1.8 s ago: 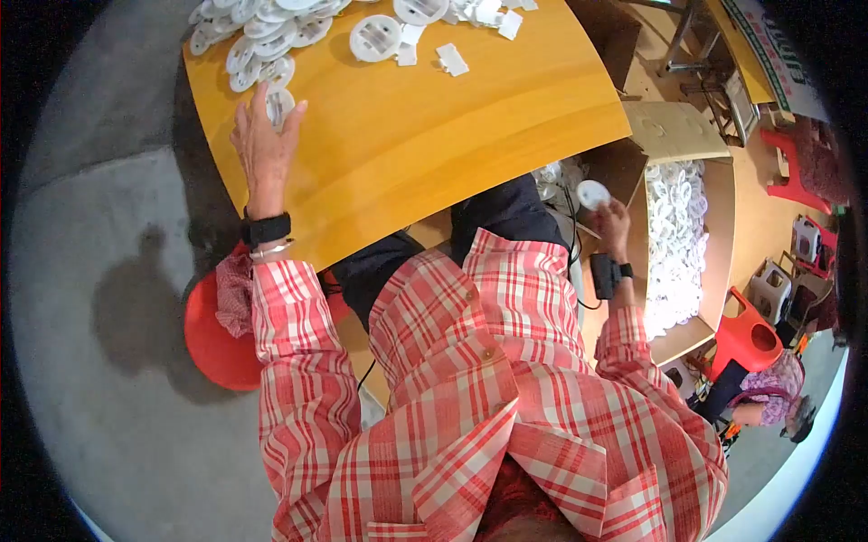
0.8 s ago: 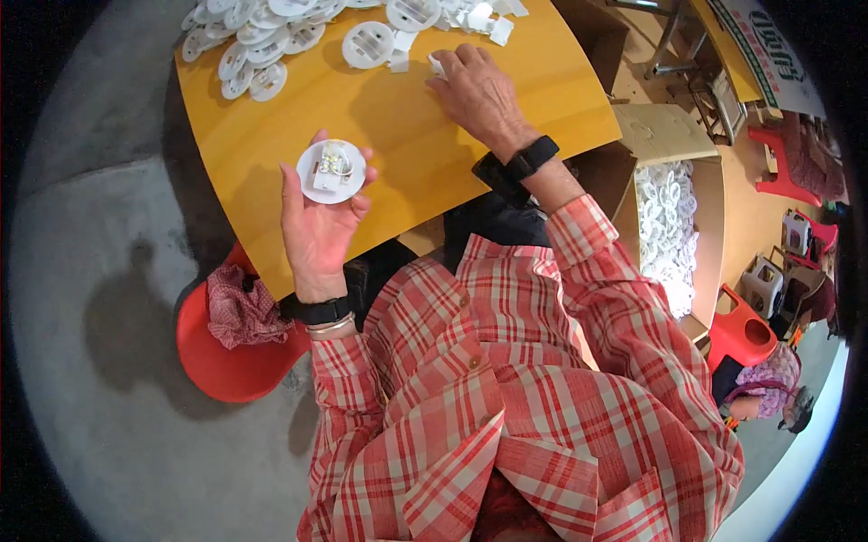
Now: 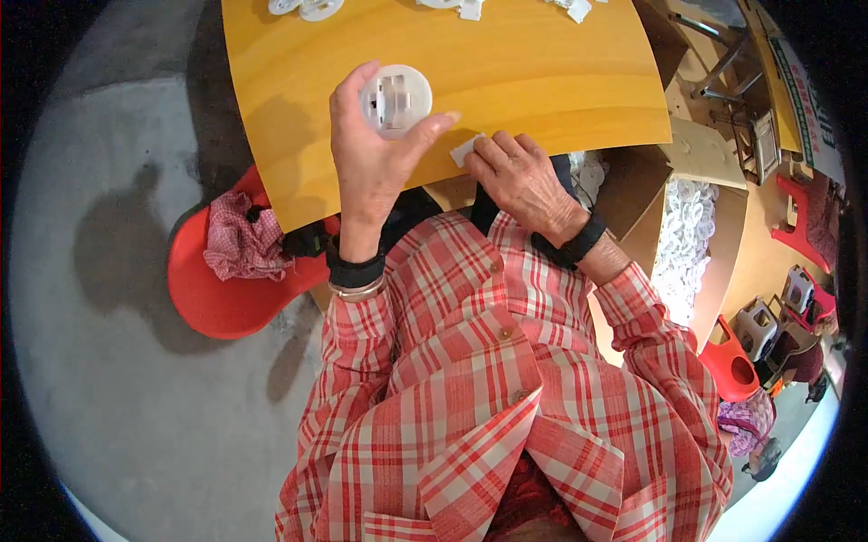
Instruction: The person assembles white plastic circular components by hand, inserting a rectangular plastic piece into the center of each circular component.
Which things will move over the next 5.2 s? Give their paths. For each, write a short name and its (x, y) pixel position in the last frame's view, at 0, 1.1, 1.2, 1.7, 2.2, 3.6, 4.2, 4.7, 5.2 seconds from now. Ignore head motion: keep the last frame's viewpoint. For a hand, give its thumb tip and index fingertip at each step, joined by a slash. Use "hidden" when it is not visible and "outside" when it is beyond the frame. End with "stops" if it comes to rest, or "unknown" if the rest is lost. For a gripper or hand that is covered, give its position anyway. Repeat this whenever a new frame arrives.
white round plastic disc: (396, 100) (430, 109) (442, 104) (450, 100) (449, 105) (448, 121) (456, 120) (449, 128) (461, 127)
white rectangular plastic cover: (467, 150) (478, 115) (457, 109) (448, 99) (449, 102) (439, 118) (447, 118) (440, 127) (450, 126)
left hand: (442, 116)/(381, 70) (370, 103)/(401, 84) (373, 100)/(407, 80) (394, 98)/(416, 77) (393, 99)/(414, 80) (423, 107)/(407, 88) (395, 101)/(419, 81) (440, 101)/(429, 89) (453, 110)/(440, 85)
right hand: (484, 178)/(476, 160) (495, 117)/(499, 102) (479, 115)/(486, 103) (475, 98)/(479, 91) (467, 98)/(474, 92) (455, 133)/(463, 100) (461, 139)/(457, 106) (456, 155)/(459, 104) (460, 157)/(460, 101)

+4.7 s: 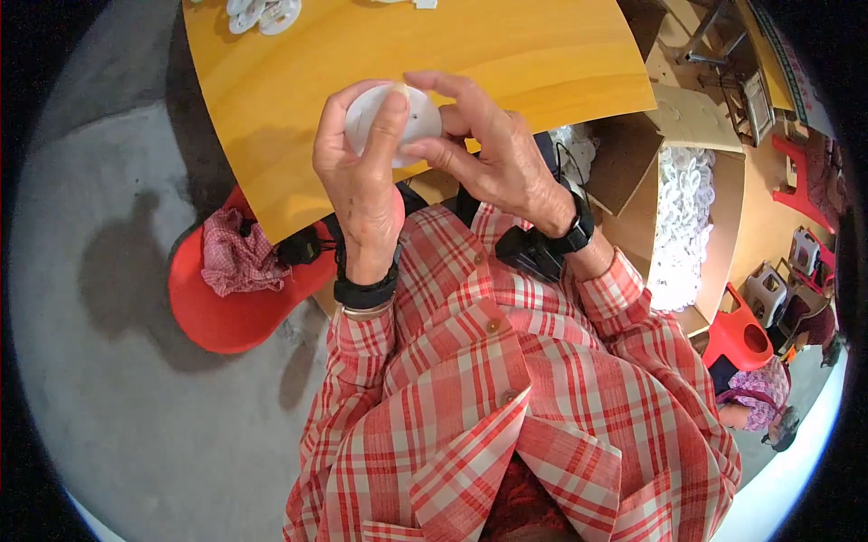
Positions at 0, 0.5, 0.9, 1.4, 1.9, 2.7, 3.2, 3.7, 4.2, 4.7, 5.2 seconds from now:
white round plastic disc: (393, 125) (400, 124) (413, 120) (419, 118) (618, 90) (574, 167) hidden hidden hidden hidden hidden
white round plastic disc: outside outside outside outside outside outside (364, 34) (380, 71) (378, 90) (386, 103) (382, 86)
white rectangular plastic cover: (392, 123) (398, 123) (413, 117) (419, 115) (618, 87) hidden hidden hidden hidden hidden hidden
white rectangular plastic cover: hidden hidden hidden hidden hidden hidden hidden outside (489, 18) (473, 21) (447, 72)
left hand: (392, 96)/(384, 86) (405, 104)/(392, 80) (390, 99)/(396, 84) (420, 104)/(410, 89) (379, 60)/(373, 46) outside (368, 39)/(357, 32) (322, 84)/(353, 63) (306, 95)/(362, 68) (334, 91)/(379, 84) (376, 106)/(376, 87)
right hand: (420, 149)/(417, 96) (421, 151)/(415, 93) (433, 139)/(424, 96) (458, 131)/(446, 99) (625, 116)/(624, 99) (583, 173)/(580, 175) (657, 115)/(658, 112) outside (499, 27)/(496, 16) (494, 21)/(494, 12) (475, 71)/(468, 66)

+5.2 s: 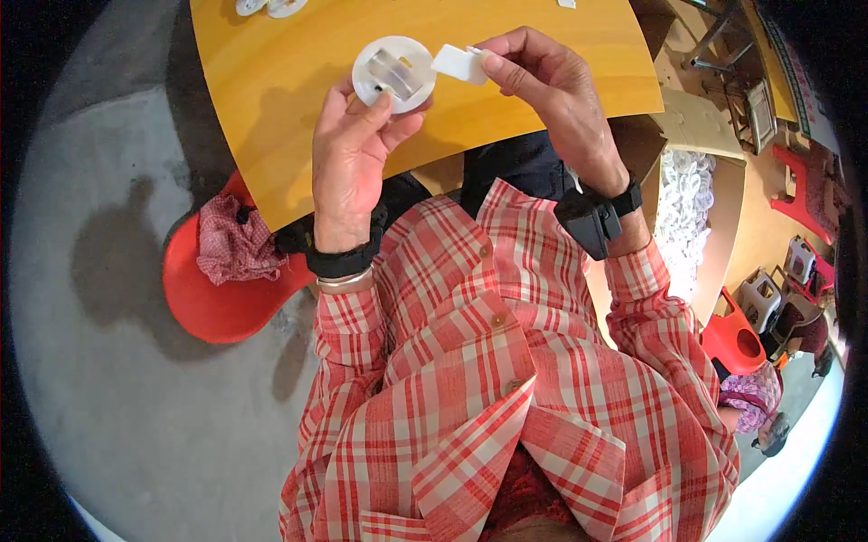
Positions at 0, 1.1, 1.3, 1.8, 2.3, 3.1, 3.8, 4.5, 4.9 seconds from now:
white round plastic disc: (393, 75) (423, 79) (427, 80) (426, 83) (429, 82) (430, 85) (435, 91) (418, 99) (427, 100)
white rectangular plastic cover: (460, 64) (434, 71) (432, 83) (425, 84) (426, 84) (429, 88) (426, 89) (409, 96) (418, 101)
left hand: (386, 94)/(385, 75) (423, 106)/(405, 65) (426, 108)/(408, 64) (430, 109)/(411, 65) (427, 109)/(407, 64) (429, 108)/(415, 65) (395, 97)/(406, 67) (388, 94)/(391, 75) (400, 98)/(394, 81)
right hand: (489, 63)/(481, 59) (472, 65)/(467, 50) (461, 61)/(462, 45) (458, 62)/(460, 47) (464, 67)/(454, 49) (467, 67)/(468, 51) (472, 73)/(458, 55) (469, 92)/(452, 63) (444, 111)/(451, 79)

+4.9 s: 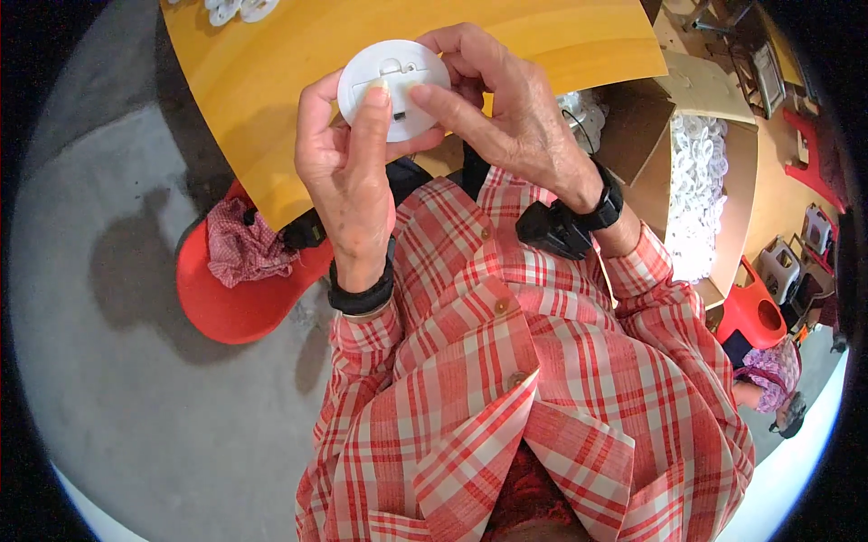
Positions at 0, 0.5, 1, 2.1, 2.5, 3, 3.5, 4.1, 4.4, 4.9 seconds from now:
white round plastic disc: (393, 89) (406, 84) (407, 87) (408, 81) (414, 93) (423, 87) (420, 91) (434, 93) (438, 89) (452, 92)
white rectangular plastic cover: (395, 88) (406, 84) (405, 85) (408, 80) (414, 91) (423, 85) (421, 91) (434, 92) (438, 89) (452, 91)
left hand: (373, 89)/(368, 71) (379, 88)/(377, 63) (393, 92)/(382, 64) (386, 82)/(392, 63) (389, 87)/(392, 72) (367, 87)/(406, 77) (387, 95)/(395, 77) (427, 107)/(407, 78) (432, 104)/(411, 76) (442, 102)/(425, 83)
right hand: (423, 95)/(427, 61) (430, 77)/(430, 64) (428, 83)/(424, 62) (432, 86)/(437, 47) (426, 92)/(430, 50) (476, 61)/(444, 57) (460, 92)/(445, 61) (444, 92)/(451, 61) (447, 83)/(454, 55) (459, 76)/(469, 68)

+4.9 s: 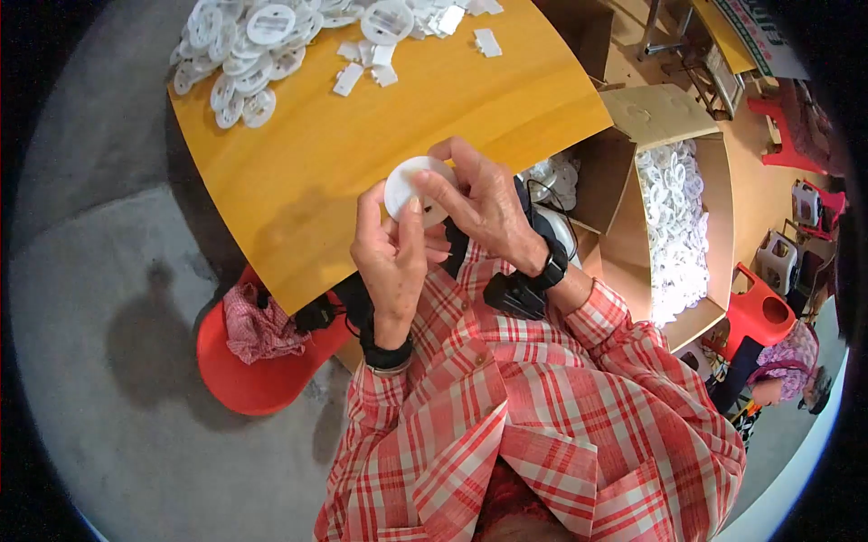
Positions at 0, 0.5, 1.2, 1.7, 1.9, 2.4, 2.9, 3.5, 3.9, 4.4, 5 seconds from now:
white round plastic disc: (420, 191) (441, 183) (594, 175) (568, 190) (568, 193) (565, 189) hidden hidden hidden hidden hidden
white round plastic disc: (222, 91) (222, 91) (222, 91) (222, 91) (216, 94) (299, 140) (374, 183) (361, 182) (324, 203) (323, 210) (349, 195)
white rectangular plastic cover: (420, 190) (441, 182) hidden hidden hidden hidden hidden hidden hidden hidden hidden
white rectangular plastic cover: (488, 42) (488, 42) (488, 42) (488, 42) (488, 42) (488, 42) (488, 42) (488, 44) (493, 49) (461, 89) (432, 126)
left hand: (414, 201)/(400, 185) (438, 200)/(421, 169) (236, 127)/(227, 128) (226, 97)/(197, 89) (228, 95)/(201, 84) (272, 162)/(259, 143) (386, 194)/(352, 163) (381, 184)/(338, 156) (298, 196)/(339, 165) (301, 211)/(333, 172) (378, 202)/(333, 170)
right hand: (423, 178)/(432, 167) (451, 166)/(452, 164) (605, 171)/(599, 174) (581, 188)/(575, 189) (579, 187)/(574, 187) (572, 186)/(565, 185) (606, 116)/(609, 111) (473, 50)/(477, 46) (485, 55)/(492, 43) (460, 98)/(459, 90) (444, 115)/(438, 129)

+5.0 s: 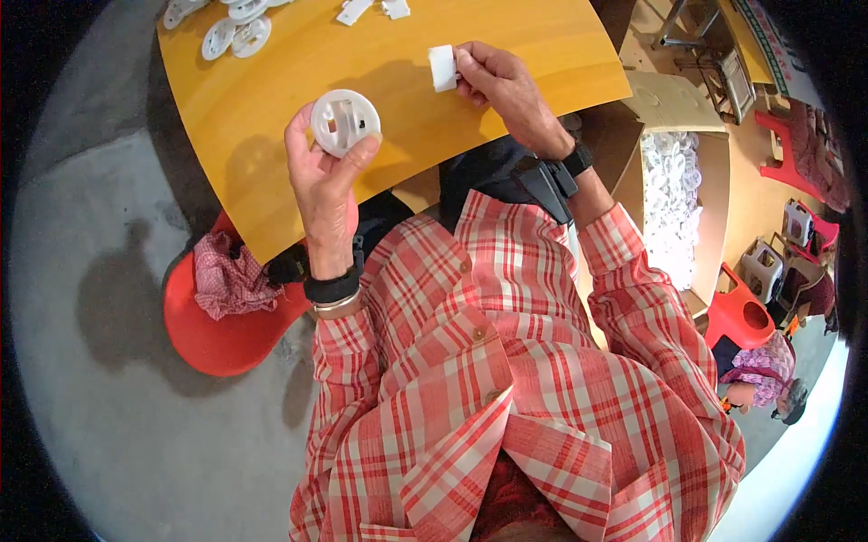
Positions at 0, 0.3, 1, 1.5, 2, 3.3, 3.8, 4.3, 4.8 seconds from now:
white round plastic disc: (345, 123) (354, 122) (350, 123) (352, 128) (395, 140) (359, 135) (371, 126) (377, 119) (384, 123)
white rectangular plastic cover: (442, 68) (438, 76) (435, 81) (436, 90) (422, 125) (410, 128) (381, 124) stops
left hand: (373, 142)/(323, 105) (377, 144)/(334, 104) (381, 144)/(332, 100) (385, 149)/(330, 97) (400, 164)/(379, 111) (352, 156)/(329, 101) (366, 152)/(340, 97) stops
right hand: (458, 56)/(447, 73) (452, 63)/(439, 74) (452, 79)/(437, 73) (455, 84)/(437, 77) (434, 115)/(415, 107) (427, 126)/(422, 116) (403, 108)/(404, 96) (403, 104)/(403, 94) (411, 102)/(408, 91)

